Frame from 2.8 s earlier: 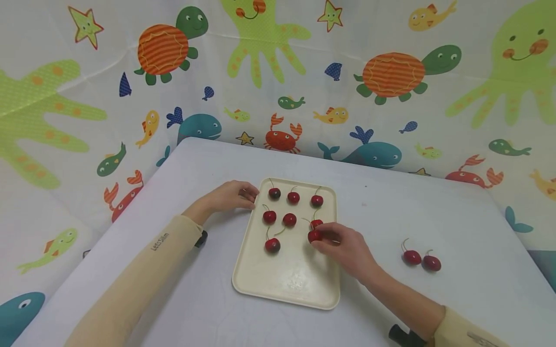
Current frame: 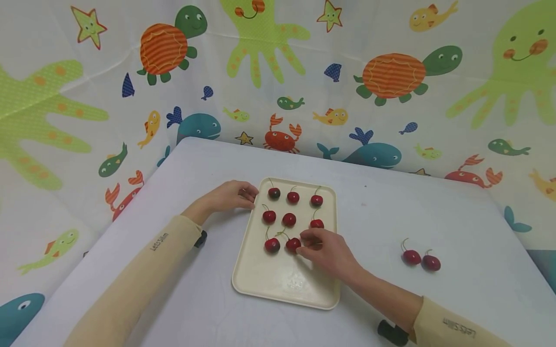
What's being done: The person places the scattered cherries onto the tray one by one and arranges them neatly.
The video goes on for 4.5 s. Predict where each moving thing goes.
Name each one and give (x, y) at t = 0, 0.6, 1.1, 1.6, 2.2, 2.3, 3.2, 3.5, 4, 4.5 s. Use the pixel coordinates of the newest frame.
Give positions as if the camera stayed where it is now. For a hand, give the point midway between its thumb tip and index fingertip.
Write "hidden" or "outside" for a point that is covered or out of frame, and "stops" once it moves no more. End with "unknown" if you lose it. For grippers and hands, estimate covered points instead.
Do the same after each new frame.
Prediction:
right hand: (294, 246) (310, 239) (327, 238) (344, 235) (364, 235) (368, 235) (404, 247) (409, 252) (405, 259) (403, 258)

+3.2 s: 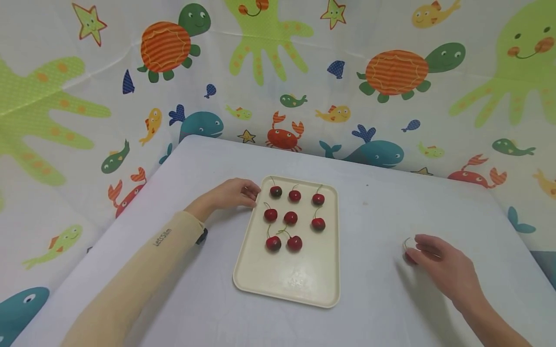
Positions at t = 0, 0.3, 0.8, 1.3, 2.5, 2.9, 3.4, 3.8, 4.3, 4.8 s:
red cherry with stem: (411, 257) (411, 257) (413, 257) (411, 253) (367, 238) (354, 241) (334, 243) (323, 238) (323, 231) (327, 239)
right hand: (407, 244) (412, 249) (409, 256) (406, 255) (363, 237) (348, 239) (329, 244) (318, 240) (318, 234) (321, 241)

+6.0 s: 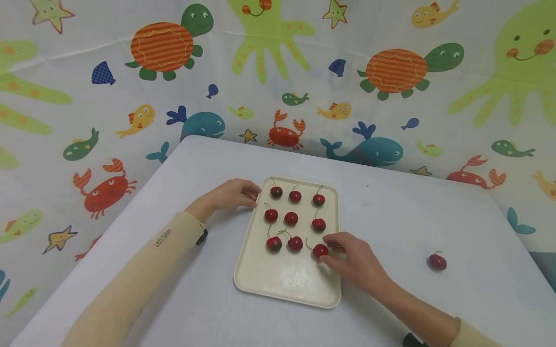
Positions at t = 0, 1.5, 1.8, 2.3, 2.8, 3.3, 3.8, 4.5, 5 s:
red cherry with stem: (321, 252) (331, 245) stops
dark red cherry with stem: (437, 262) (437, 262) (437, 262) (437, 262) (437, 262) (437, 262) (437, 262) (438, 249) (434, 245)
right hand: (319, 252) (371, 234) (380, 235) (400, 236) (421, 235) (437, 237) (442, 238) (437, 246) (432, 243)

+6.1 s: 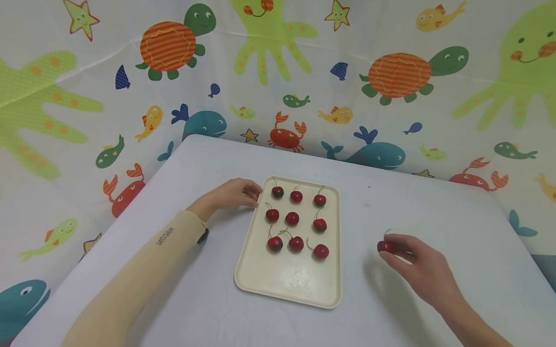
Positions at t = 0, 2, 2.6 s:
dark red cherry with stem: (386, 248) (305, 280) hidden
right hand: (378, 246) (297, 284) unknown

